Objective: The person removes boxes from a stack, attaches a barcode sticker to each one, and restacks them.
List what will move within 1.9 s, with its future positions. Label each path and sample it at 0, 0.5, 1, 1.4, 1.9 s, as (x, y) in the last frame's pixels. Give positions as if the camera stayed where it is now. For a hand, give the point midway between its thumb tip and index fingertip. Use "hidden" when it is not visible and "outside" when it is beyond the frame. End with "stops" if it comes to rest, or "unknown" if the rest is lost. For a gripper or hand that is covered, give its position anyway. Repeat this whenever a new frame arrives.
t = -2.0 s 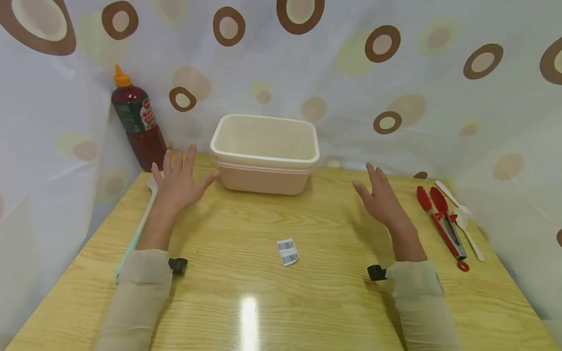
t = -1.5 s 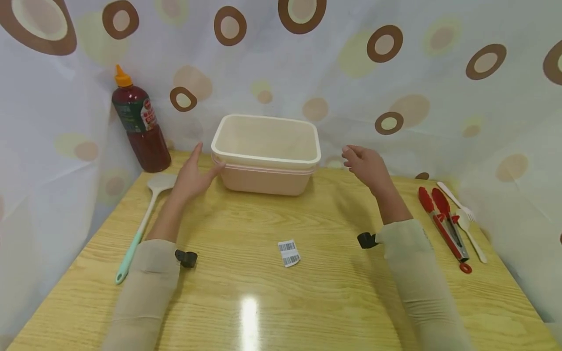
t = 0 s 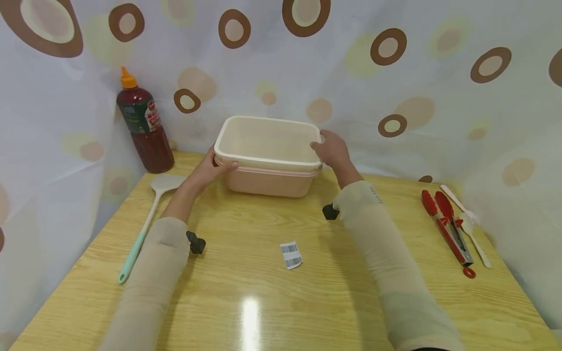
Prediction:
cream plastic tub: (269, 143) (268, 144) (270, 137) (278, 120) (313, 104)
right hand: (321, 138) (323, 143) (327, 127) (341, 104) (379, 84)

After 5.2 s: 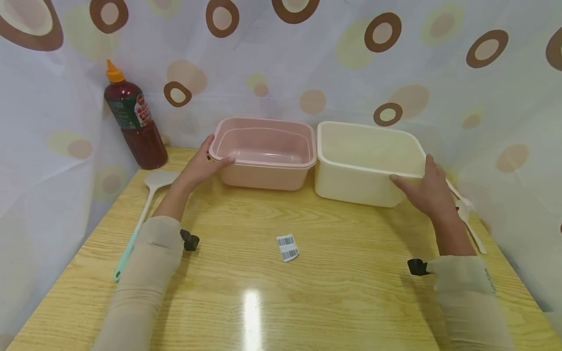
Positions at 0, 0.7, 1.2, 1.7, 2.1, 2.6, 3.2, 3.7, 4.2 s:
white barcode label backing sheet: (288, 248) (288, 248) (288, 248) (288, 248) (288, 248) (288, 248) (288, 248) (287, 250) (288, 231)
small barcode sticker: (285, 241) (285, 241) (285, 241) (285, 241) (285, 241) (285, 241) (285, 241) (285, 242) (289, 224)
right hand: (413, 165) (414, 159) (413, 159) (415, 159) (415, 157) (343, 199) (300, 234) (294, 242) (298, 222)

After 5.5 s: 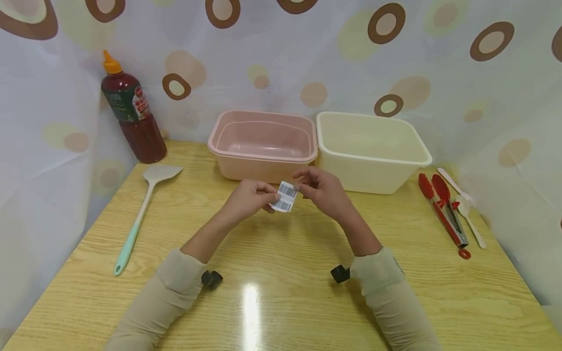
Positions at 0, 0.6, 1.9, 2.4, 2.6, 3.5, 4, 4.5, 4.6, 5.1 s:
white barcode label backing sheet: (284, 197) (284, 193) (286, 194) (286, 195) (286, 196) (284, 223) (283, 230) stops
small barcode sticker: (287, 190) (286, 185) (288, 186) (288, 184) (289, 182) (291, 182) (287, 182) (281, 183) (282, 183) (275, 183)
left hand: (287, 197) (287, 192) (288, 193) (287, 197) (286, 198) (286, 215) (288, 191) (286, 187) (286, 187) (278, 184)

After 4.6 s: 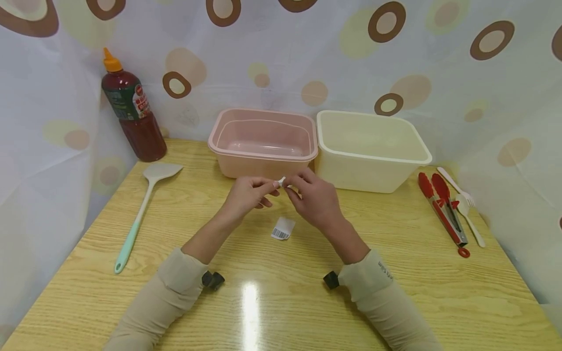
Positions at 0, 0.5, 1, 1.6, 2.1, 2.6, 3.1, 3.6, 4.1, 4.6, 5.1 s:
left hand: (286, 185) (278, 182) (285, 182) (283, 174) stops
right hand: (291, 187) (295, 184) (299, 182) (298, 176) stops

